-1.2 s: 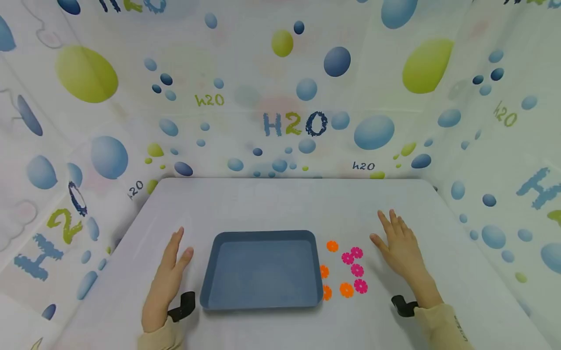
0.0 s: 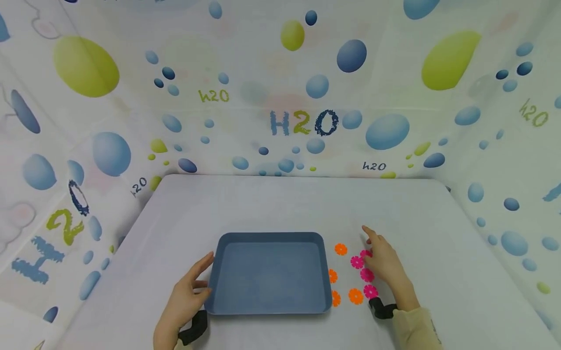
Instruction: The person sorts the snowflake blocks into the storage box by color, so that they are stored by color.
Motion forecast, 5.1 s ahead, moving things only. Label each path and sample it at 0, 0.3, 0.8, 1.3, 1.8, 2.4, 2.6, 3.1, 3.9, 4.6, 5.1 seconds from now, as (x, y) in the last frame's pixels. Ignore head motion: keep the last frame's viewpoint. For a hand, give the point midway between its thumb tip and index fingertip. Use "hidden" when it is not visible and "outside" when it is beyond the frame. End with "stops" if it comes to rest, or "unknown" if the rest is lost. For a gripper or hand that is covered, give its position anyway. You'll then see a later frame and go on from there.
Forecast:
pink snowflake block: (365, 255) (365, 255) (368, 257) (356, 244) (315, 230) (270, 237) (255, 242) (235, 251) stops
right hand: (358, 242) (357, 243) (360, 246) (349, 232) (309, 218) (261, 225) (249, 230) (232, 241) (232, 242) (267, 216) (323, 220)

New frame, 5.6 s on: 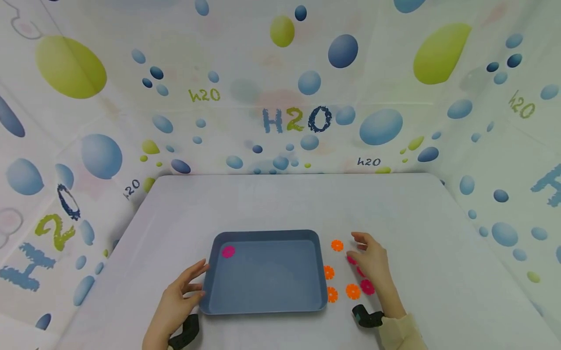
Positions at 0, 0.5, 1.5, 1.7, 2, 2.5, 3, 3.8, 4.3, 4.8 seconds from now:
pink snowflake block: (352, 259) (353, 257) (356, 261) (355, 259) (343, 238) (310, 219) (273, 226) (245, 251) stops
right hand: (344, 242) (344, 250) (347, 260) (346, 258) (336, 237) (304, 216) (267, 222) (236, 247) stops

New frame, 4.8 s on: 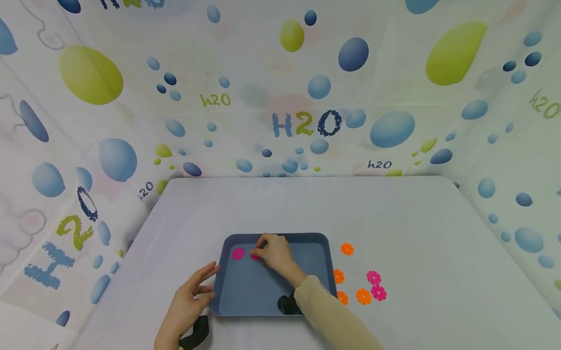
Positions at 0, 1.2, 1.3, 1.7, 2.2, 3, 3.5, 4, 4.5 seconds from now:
pink snowflake block: (373, 277) (373, 277) (373, 277) (373, 277) (373, 277) (373, 277) (378, 277) (367, 267) (345, 247)
right hand: (246, 251) (310, 212) (314, 214) (331, 232) (358, 254) (365, 272) (367, 278) (358, 270) (336, 244)

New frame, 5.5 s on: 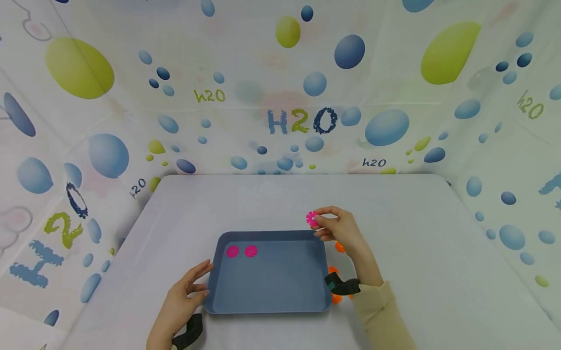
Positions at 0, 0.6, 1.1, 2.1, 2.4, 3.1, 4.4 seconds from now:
pink snowflake block: (312, 220) (275, 233) (271, 245) (273, 253) stops
right hand: (307, 216) (271, 229) (266, 239) (271, 247) (271, 247) (286, 226) (344, 253)

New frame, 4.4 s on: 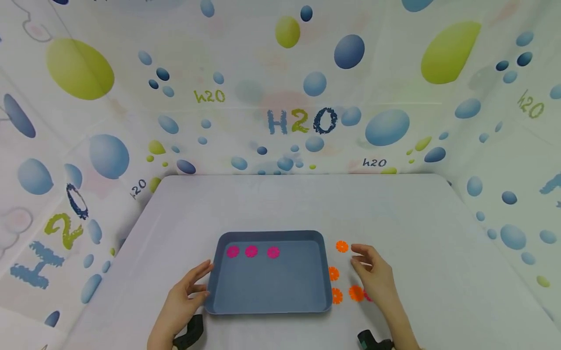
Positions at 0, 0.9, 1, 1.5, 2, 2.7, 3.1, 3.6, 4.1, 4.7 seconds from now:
pink snowflake block: (368, 296) (368, 296) (368, 296) (371, 290) (374, 290) (368, 276) (363, 250) (353, 230) (325, 224) (294, 233)
right hand: (344, 253) (366, 281) (367, 283) (365, 286) (368, 291) (366, 278) (360, 251) (349, 230) (321, 224) (290, 232)

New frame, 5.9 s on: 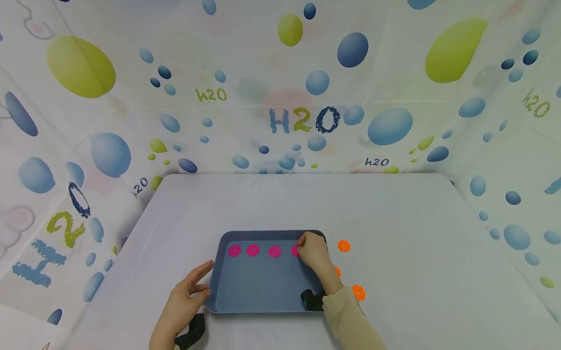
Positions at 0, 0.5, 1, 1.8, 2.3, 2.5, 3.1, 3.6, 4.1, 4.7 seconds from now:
right hand: (293, 247) (286, 240) (300, 219) (331, 230) (337, 242) (338, 244) (337, 246) (339, 246) (341, 246) (339, 236)

